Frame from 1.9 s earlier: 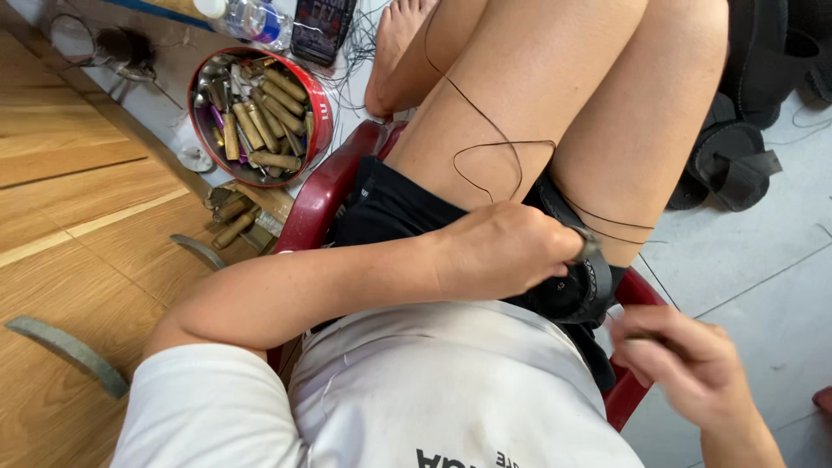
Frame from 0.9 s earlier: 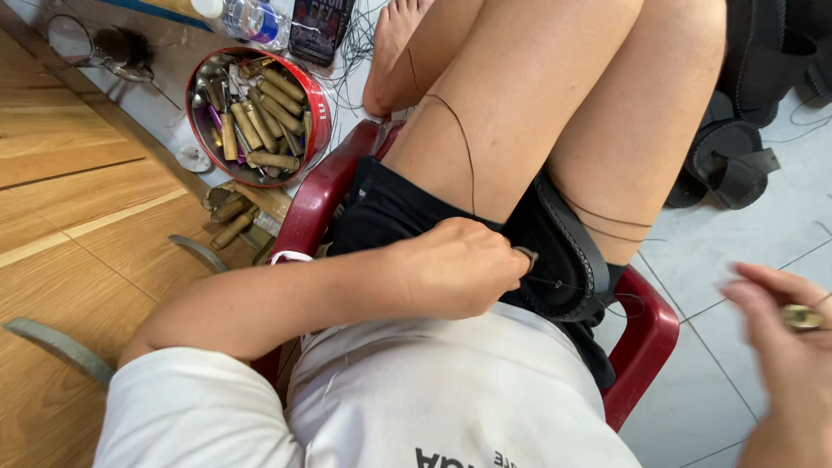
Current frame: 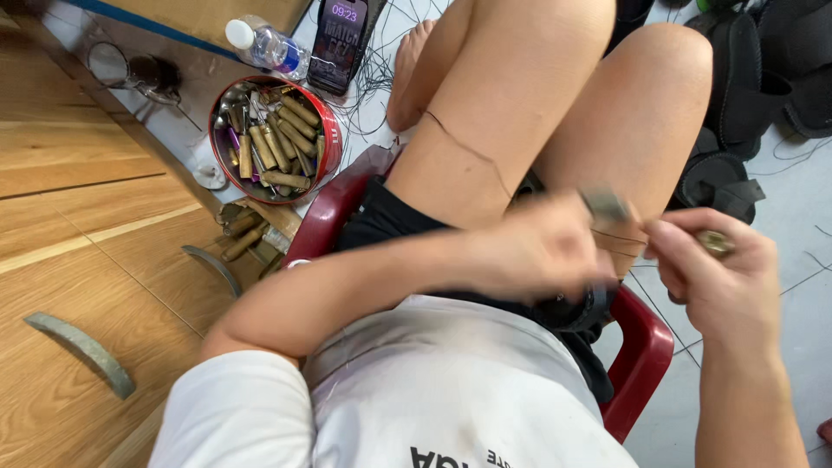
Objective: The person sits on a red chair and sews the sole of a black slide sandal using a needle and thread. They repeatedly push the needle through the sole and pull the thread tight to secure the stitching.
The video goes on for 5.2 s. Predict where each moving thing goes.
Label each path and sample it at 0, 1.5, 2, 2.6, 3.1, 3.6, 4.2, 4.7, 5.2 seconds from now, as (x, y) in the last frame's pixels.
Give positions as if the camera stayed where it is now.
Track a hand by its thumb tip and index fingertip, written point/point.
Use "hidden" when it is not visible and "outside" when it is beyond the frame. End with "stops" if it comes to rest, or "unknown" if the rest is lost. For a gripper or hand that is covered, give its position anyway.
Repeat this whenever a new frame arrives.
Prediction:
stitching awl with brass collar: (714, 243) (586, 354) (592, 350) (590, 339) (586, 342) (580, 346) (619, 394) (593, 353) (604, 353)
black slide sandal: (572, 296) (583, 189) (580, 183) (581, 184) (584, 203) (578, 207) stops
black sewing thread: (494, 169) (560, 314) hidden hidden (559, 328) (539, 334) (569, 352) (556, 324) (563, 354)
left hand: (610, 261)/(561, 264) (560, 308)/(561, 285) (571, 299)/(565, 285) (567, 306)/(564, 287) (561, 299)/(529, 318) (545, 330)/(550, 313) (529, 311)/(542, 308) (539, 317)/(524, 307) (553, 334)/(539, 344)
right hand: (652, 235)/(648, 240) (587, 367)/(577, 331) (577, 353)/(578, 342) (579, 351)/(582, 340) (576, 348)/(580, 339) (574, 353)/(581, 326) (612, 402)/(599, 386) (565, 342)/(568, 333) (574, 376)/(577, 342)

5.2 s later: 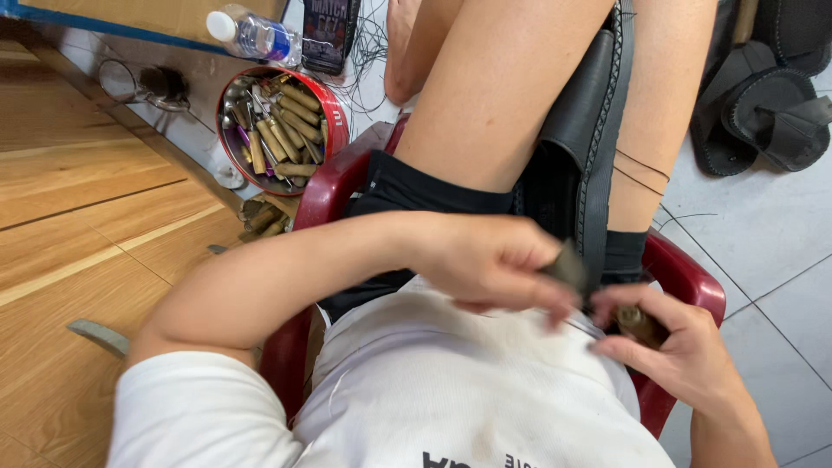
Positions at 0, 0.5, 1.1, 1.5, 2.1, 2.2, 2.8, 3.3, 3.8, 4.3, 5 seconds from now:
stitching awl with brass collar: (632, 321) (696, 318) (609, 311) (617, 308) (620, 302) (620, 305) (616, 308) (661, 357) (655, 311) (785, 317) (733, 289)
black slide sandal: (576, 153) (576, 153) (576, 153) (594, 132) (574, 154) (574, 154) (574, 154) (574, 154) (574, 154) (574, 154) hidden
black sewing thread: (578, 325) (579, 238) (580, 110) (603, 170) (461, 182) (456, 180) (444, 176) (445, 184) (444, 177) (529, 271) (472, 107)
right hand: (599, 347)/(601, 310) (634, 322)/(632, 321) (626, 328)/(603, 291) (612, 327)/(606, 299) (607, 319)/(614, 306) (605, 318)/(617, 301) (601, 317)/(614, 282) (633, 345)/(621, 340) (599, 292)/(600, 278) (726, 304)/(730, 278) (667, 294)/(665, 299)

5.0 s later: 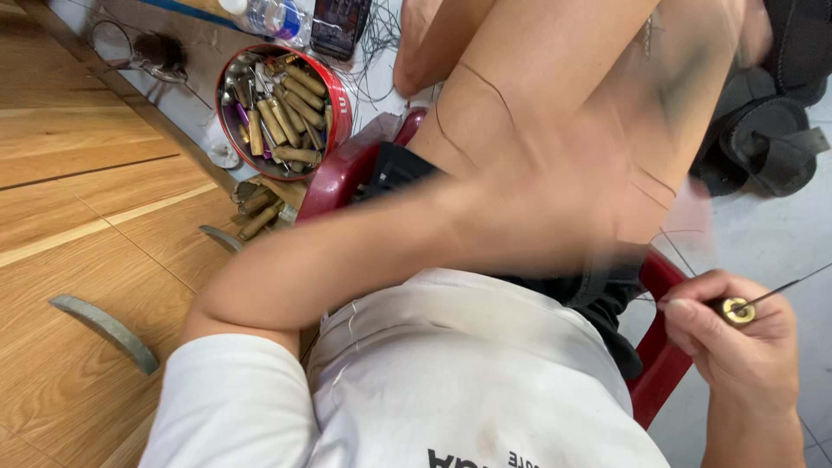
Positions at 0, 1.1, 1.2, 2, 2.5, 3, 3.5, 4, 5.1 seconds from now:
stitching awl with brass collar: (737, 311) (609, 301) (612, 303) (611, 321) (660, 331) (663, 312) (665, 295) (653, 297) (636, 299)
black sewing thread: (501, 110) (502, 95) (504, 89) (495, 105) (506, 115) (540, 261) (642, 178) (523, 171) (478, 138)
left hand: (664, 175)/(667, 88) (564, 308)/(566, 261) (561, 306)/(557, 267) (518, 249)/(526, 258) (560, 267)/(531, 287) (488, 248)/(497, 255) (680, 114)/(637, 124) (571, 152)/(578, 133) (558, 299)/(552, 283)
right hand: (672, 311)/(670, 316) (612, 320)/(612, 302) (609, 322)/(614, 309) (620, 335)/(610, 309) (612, 322)/(611, 307) (801, 290)/(803, 322) (616, 299)/(615, 312) (660, 320)/(639, 278) (624, 319)/(629, 290)

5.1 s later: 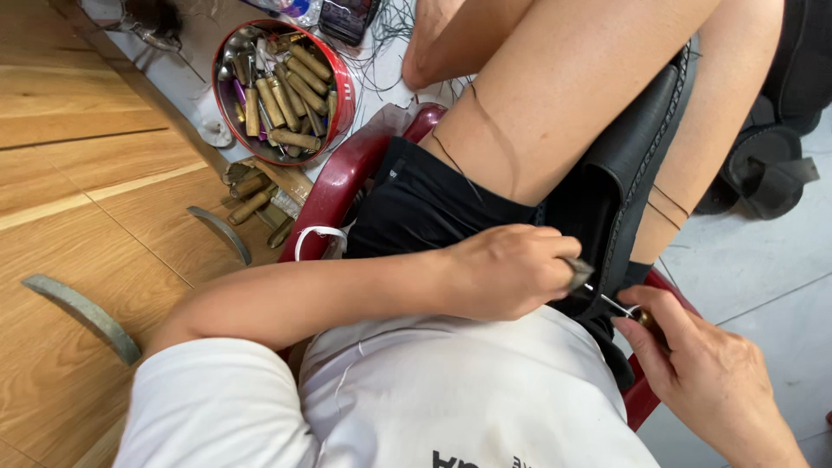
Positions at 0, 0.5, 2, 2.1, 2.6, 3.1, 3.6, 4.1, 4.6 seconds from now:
stitching awl with brass collar: (640, 316) (656, 327) (684, 308) (679, 304) (723, 302) (639, 316) (629, 307) (637, 316) (723, 356)
black sewing thread: (501, 143) (456, 165) (653, 236) (634, 226) (555, 94) (548, 120) (556, 110) (538, 133) (542, 126)
left hand: (568, 314)/(564, 297) (565, 286)/(567, 269) (719, 184)/(750, 191) (725, 129)/(728, 142) (651, 244)/(648, 234) (578, 328)/(574, 267) (584, 323)/(587, 261) (582, 301)/(596, 278) (551, 267)/(600, 270)
right hand: (627, 335)/(633, 307) (662, 355)/(633, 302) (637, 322)/(632, 329) (633, 310)/(629, 321) (703, 319)/(694, 267) (658, 346)/(628, 296) (628, 321)/(618, 295) (631, 330)/(628, 286) (729, 350)/(694, 352)

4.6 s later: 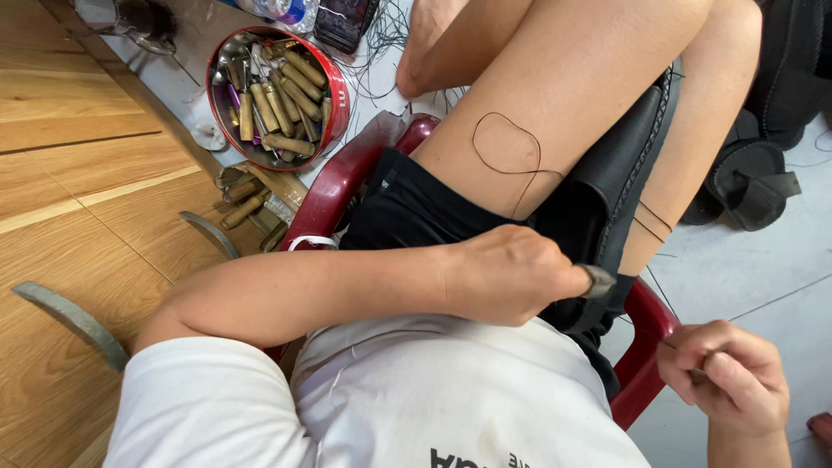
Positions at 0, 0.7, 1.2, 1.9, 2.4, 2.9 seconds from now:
stitching awl with brass collar: (702, 368) (758, 383) (671, 312) (637, 313) (628, 312) (621, 312)
black sewing thread: (530, 140) (665, 314) (628, 237) (544, 135) (517, 118) (527, 121)
left hand: (537, 279)/(585, 282) (521, 262)/(527, 277) (692, 186)/(700, 191) (516, 81)/(527, 56) (569, 331)/(565, 268) (580, 331)/(579, 271)
right hand: (708, 361)/(675, 363) (770, 332)/(770, 354) (622, 321)/(618, 328) (649, 340)/(625, 294) (646, 338)/(614, 294) (636, 330)/(614, 295)

